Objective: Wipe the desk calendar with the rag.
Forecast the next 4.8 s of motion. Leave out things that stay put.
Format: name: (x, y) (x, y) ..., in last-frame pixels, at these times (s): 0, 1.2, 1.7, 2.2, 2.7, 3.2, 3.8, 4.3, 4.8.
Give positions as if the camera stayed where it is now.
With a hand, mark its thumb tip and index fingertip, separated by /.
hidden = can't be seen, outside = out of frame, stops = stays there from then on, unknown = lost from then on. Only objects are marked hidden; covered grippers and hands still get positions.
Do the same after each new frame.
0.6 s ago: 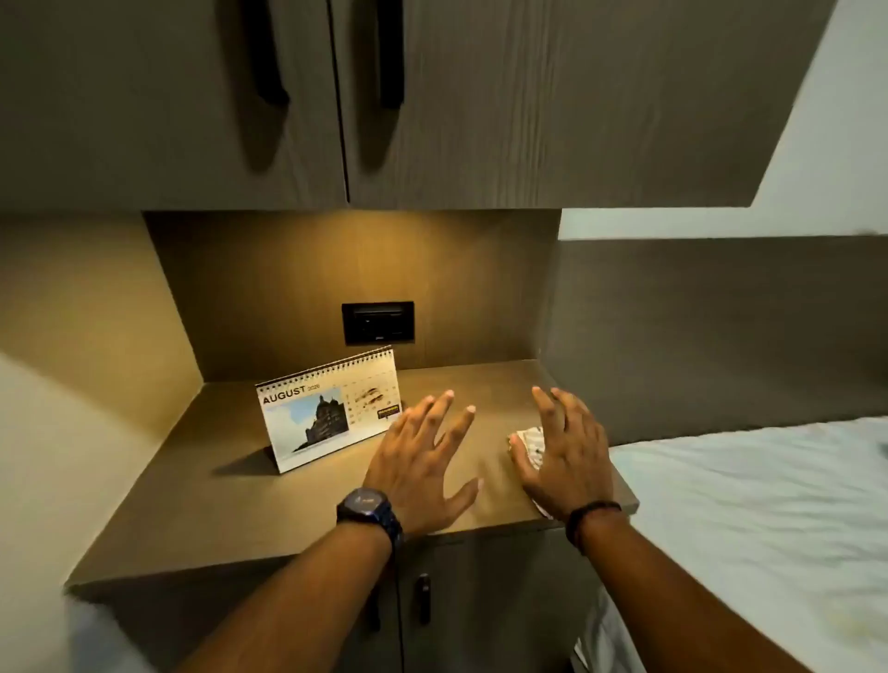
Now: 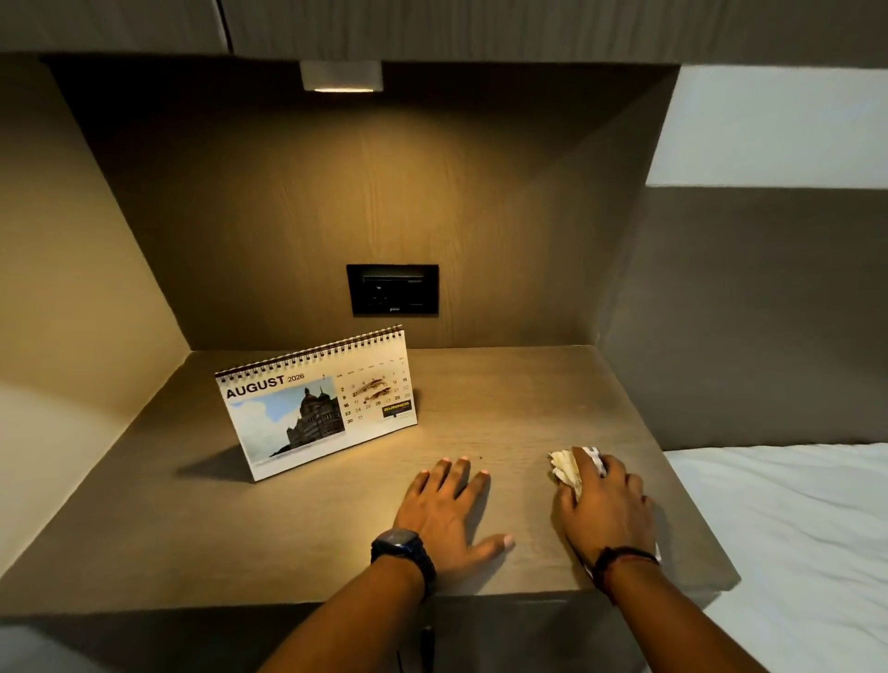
checkered rag: (576, 475) (336, 416) (342, 426) (326, 424) (324, 423) (314, 430) (329, 414) stops
left hand: (510, 536)/(484, 465) (343, 379)/(357, 323) (343, 396)/(359, 325) (342, 365)/(356, 322) (340, 368)/(357, 322) (338, 371)/(356, 322) (339, 374)/(356, 322) (346, 375)/(358, 323) (345, 378)/(357, 326)
right hand: (566, 485)/(582, 448) (351, 403)/(385, 376) (365, 402)/(403, 373) (344, 413)/(378, 374) (342, 415)/(383, 379) (336, 421)/(372, 379) (352, 399)/(385, 361) (361, 406)/(395, 367) (360, 409)/(387, 369)

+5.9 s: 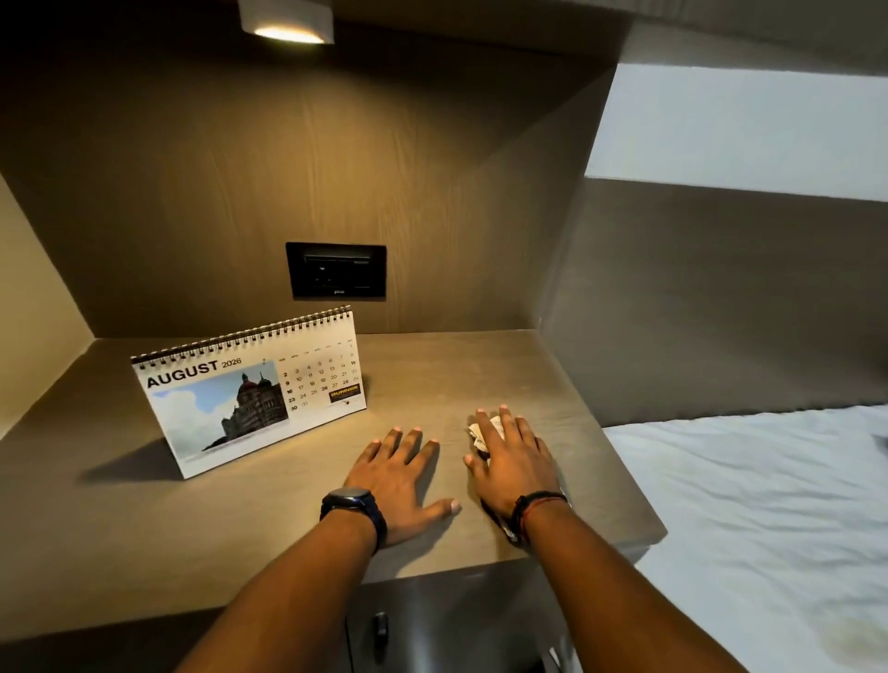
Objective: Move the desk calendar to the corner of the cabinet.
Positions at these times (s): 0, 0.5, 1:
checkered rag: (486, 444) (526, 463) (526, 463)
left hand: (458, 503)/(435, 434) (380, 436)/(339, 370) (177, 362)/(138, 372)
right hand: (472, 453)/(480, 409) (406, 393)/(446, 355) (304, 320)/(334, 323)

